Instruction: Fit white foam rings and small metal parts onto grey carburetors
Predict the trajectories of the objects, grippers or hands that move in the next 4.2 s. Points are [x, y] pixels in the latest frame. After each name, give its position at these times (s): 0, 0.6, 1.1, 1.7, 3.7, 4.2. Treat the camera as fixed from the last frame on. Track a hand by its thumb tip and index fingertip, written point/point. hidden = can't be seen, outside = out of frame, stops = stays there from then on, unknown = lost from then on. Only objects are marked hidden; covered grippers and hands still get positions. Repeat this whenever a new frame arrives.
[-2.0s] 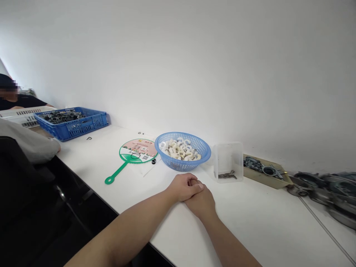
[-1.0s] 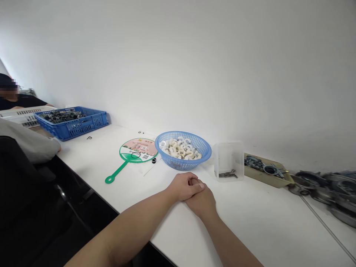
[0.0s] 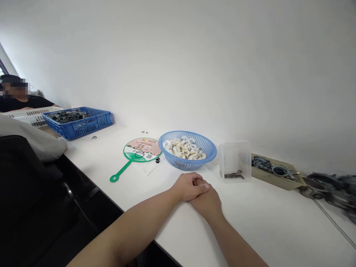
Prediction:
left hand: [208, 187]/[204, 181] [208, 187]/[204, 179] [207, 188]/[203, 179] [207, 188]/[203, 180] [206, 195]/[204, 189] [206, 196]/[204, 190]

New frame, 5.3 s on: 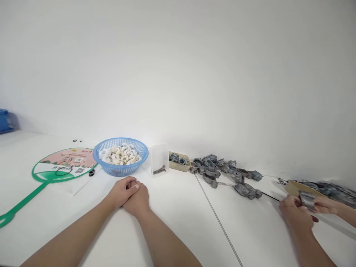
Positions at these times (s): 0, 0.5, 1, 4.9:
right hand: [234, 188]/[229, 186] [188, 190]/[184, 188] [143, 200]/[138, 193] [116, 203]/[121, 192]

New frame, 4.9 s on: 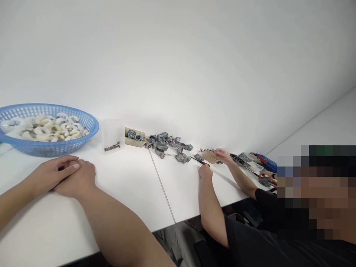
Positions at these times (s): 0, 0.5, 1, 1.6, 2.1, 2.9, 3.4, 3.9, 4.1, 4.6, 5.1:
grey metal carburetor: hidden hidden outside outside outside [73, 168] [89, 170] [86, 169] stops
right hand: [52, 181]/[60, 168] [53, 183]/[57, 172] [63, 160]/[63, 160] [69, 157]/[70, 150] [72, 155]/[74, 147] [66, 185]/[81, 152] [76, 183]/[87, 158] [75, 182]/[86, 159] [76, 182]/[87, 159] [75, 184]/[86, 159] [74, 184]/[85, 159]

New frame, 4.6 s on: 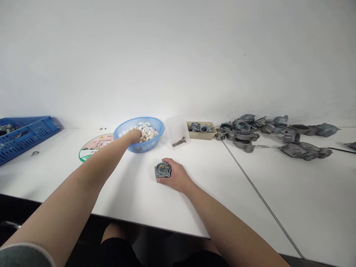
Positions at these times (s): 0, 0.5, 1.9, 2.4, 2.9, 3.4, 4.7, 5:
white foam ring: hidden [148, 133] [155, 163] [152, 162] [150, 162] [152, 161] [155, 163] [155, 164]
left hand: [143, 138]/[141, 136] [146, 137]/[148, 125] [156, 169]/[154, 150] [156, 164]/[156, 153] [154, 162]/[153, 159] [155, 160]/[154, 155] [157, 169]/[159, 158] [156, 172]/[161, 159]

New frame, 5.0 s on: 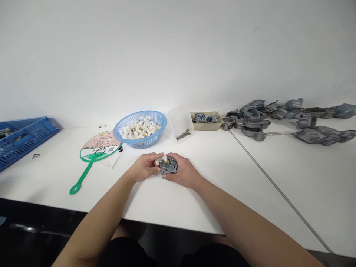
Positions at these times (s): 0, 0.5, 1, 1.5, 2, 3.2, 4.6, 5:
white foam ring: [161, 160] [160, 157] [164, 160] [165, 161] [166, 165] stops
left hand: [162, 169]/[166, 154] [160, 159]/[163, 149] [161, 160]/[162, 153] [165, 166]/[166, 163] [166, 170]/[167, 165] [170, 168]/[169, 161] [169, 171]/[166, 156] [170, 172]/[165, 161]

